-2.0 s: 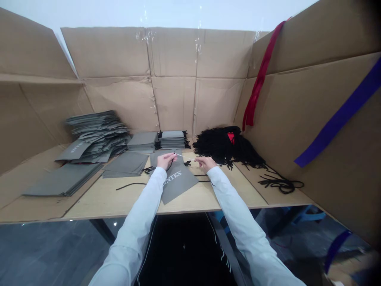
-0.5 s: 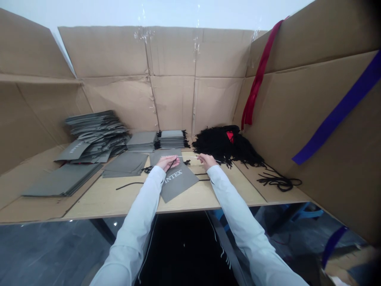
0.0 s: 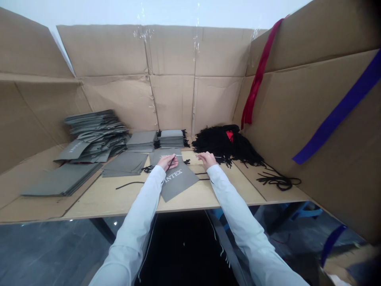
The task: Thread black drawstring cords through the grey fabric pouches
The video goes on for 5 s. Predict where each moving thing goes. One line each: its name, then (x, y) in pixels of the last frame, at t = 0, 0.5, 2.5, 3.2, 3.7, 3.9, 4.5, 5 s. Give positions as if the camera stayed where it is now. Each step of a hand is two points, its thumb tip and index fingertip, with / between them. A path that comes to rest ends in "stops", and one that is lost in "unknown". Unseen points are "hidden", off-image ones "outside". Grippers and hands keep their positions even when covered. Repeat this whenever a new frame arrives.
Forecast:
grey INTEX fabric pouch: (177, 179) (178, 179) (187, 172) (164, 176) (172, 176) (173, 178) (173, 179) (173, 170)
thin white threading tool: (194, 154) (195, 154) (199, 109) (238, 127) (184, 154) (183, 158) (183, 167) (183, 160)
black drawstring cord: (171, 164) (171, 165) (185, 146) (202, 161) (216, 174) stops
left hand: (176, 155)/(176, 158) (177, 157)/(177, 160) (168, 162)/(166, 158) (154, 161)/(155, 154) (175, 164)/(172, 161) (176, 164)/(171, 162) (173, 162)/(171, 160) (172, 150)/(171, 149)
right hand: (201, 157)/(196, 157) (201, 156)/(196, 157) (200, 109)/(201, 110) (209, 116)/(211, 117) (180, 156)/(181, 157) (179, 159)/(179, 160) (180, 169)/(181, 169) (180, 161)/(181, 161)

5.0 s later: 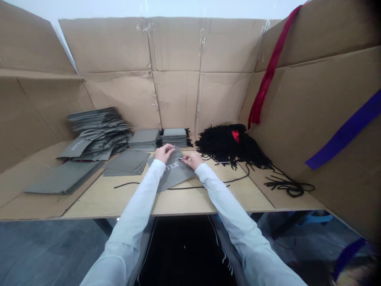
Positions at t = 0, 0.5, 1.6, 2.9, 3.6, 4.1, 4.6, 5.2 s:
grey INTEX fabric pouch: (174, 171) (192, 155) (180, 164) (182, 163) (184, 163) (188, 159) (194, 159) (194, 159)
thin white threading tool: (186, 160) (217, 155) (190, 157) (190, 159) (192, 161) (225, 160) (223, 132) (196, 134)
black drawstring cord: (226, 181) (226, 181) (197, 176) (199, 179) (200, 179) (206, 180) (216, 175) (201, 175)
left hand: (174, 150)/(174, 149) (185, 144)/(180, 136) (177, 156)/(172, 153) (179, 159)/(176, 156) (180, 162)/(179, 159) (187, 163)/(185, 162) (191, 158)/(185, 151) (183, 153)/(178, 149)
right hand: (183, 162)/(183, 162) (199, 148)/(194, 145) (187, 160)/(186, 160) (188, 160)/(187, 161) (188, 162)/(187, 165) (194, 160)/(193, 160) (196, 153)/(195, 153) (194, 132)/(202, 127)

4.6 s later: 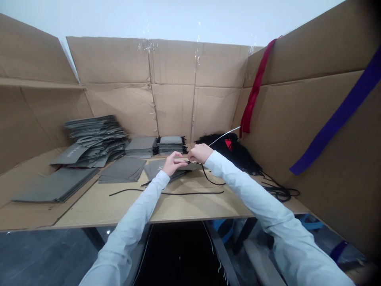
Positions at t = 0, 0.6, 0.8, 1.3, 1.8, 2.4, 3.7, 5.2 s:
grey INTEX fabric pouch: (189, 165) (189, 166) (188, 166) (187, 164) (188, 165) (188, 165) (188, 162) (197, 180)
thin white threading tool: (215, 140) (191, 141) (195, 136) (188, 130) (184, 129) hidden (178, 132) (171, 168)
black drawstring cord: (208, 180) (199, 180) (199, 180) (198, 180) (197, 181) (197, 181) (168, 154) (173, 177)
left hand: (187, 165)/(181, 158) (179, 160)/(174, 156) (176, 159)/(172, 155) (177, 158)/(178, 156) (176, 159)/(177, 156) (178, 162)/(178, 158) (179, 135)/(179, 135) (174, 168)/(172, 170)
right hand: (191, 159)/(190, 160) (189, 140)/(197, 135) (205, 122)/(208, 122) (199, 106)/(200, 108) (188, 101)/(190, 105) unknown

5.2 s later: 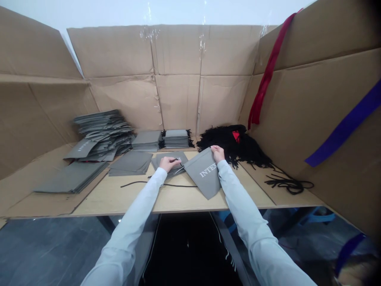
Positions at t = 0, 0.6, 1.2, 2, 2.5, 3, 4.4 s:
thin white threading tool: (178, 160) (181, 169) (180, 170) (180, 168) (180, 169) (180, 168) (181, 160)
black drawstring cord: (180, 169) (175, 176) (175, 178) (180, 174) (179, 172) (180, 172) hidden
left hand: (181, 161)/(179, 163) (184, 166)/(184, 166) (184, 167)/(185, 167) (184, 173)/(189, 166) (181, 168)/(188, 165) (183, 166)/(186, 163) (135, 174)/(128, 177)
right hand: (210, 146)/(211, 148) (207, 146)/(209, 148) (210, 145)/(212, 146) (216, 145)/(218, 146) (212, 147)/(214, 148) (215, 147)/(216, 149) (219, 147)/(218, 150)

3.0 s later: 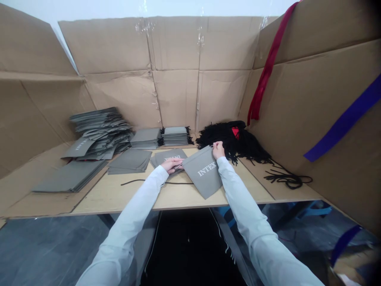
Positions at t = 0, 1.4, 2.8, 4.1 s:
grey INTEX fabric pouch: (204, 171) (207, 166) (205, 161) (204, 164)
thin white threading tool: (180, 164) (181, 157) (185, 146) (184, 150)
black drawstring cord: (177, 184) (178, 184) (191, 185) (191, 185)
left hand: (183, 162)/(186, 160) (134, 171)/(128, 175) (181, 148)/(180, 146) (182, 149)/(182, 148)
right hand: (214, 143)/(216, 145) (218, 143)/(218, 146) (222, 146)/(218, 145) (221, 146)/(219, 147)

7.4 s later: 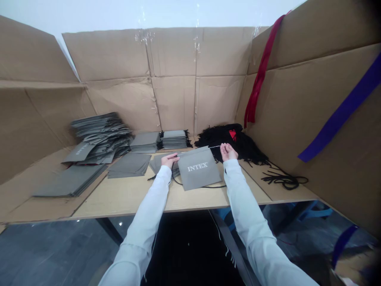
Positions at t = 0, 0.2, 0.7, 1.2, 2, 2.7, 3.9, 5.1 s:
grey INTEX fabric pouch: (198, 168) (197, 168) (194, 169) (192, 168) (193, 169) (191, 168) (182, 153) hidden
thin white threading tool: (214, 147) (218, 147) (225, 143) (241, 139) hidden hidden hidden hidden
black drawstring cord: (180, 184) (214, 186) (171, 165) (185, 160) (206, 151) (208, 153) (203, 164) hidden
left hand: (181, 159)/(177, 153) (179, 159)/(176, 154) (176, 160)/(174, 155) (173, 160)/(171, 155) (173, 160)/(171, 155) (173, 159)/(171, 154) (167, 145)/(177, 147) unknown
right hand: (225, 145)/(227, 145) (233, 147)/(235, 145) (251, 138)/(252, 136) (267, 133)/(270, 131) (210, 148)/(208, 148) (210, 148)/(215, 146) (190, 163)/(185, 161) (201, 160)/(199, 159)

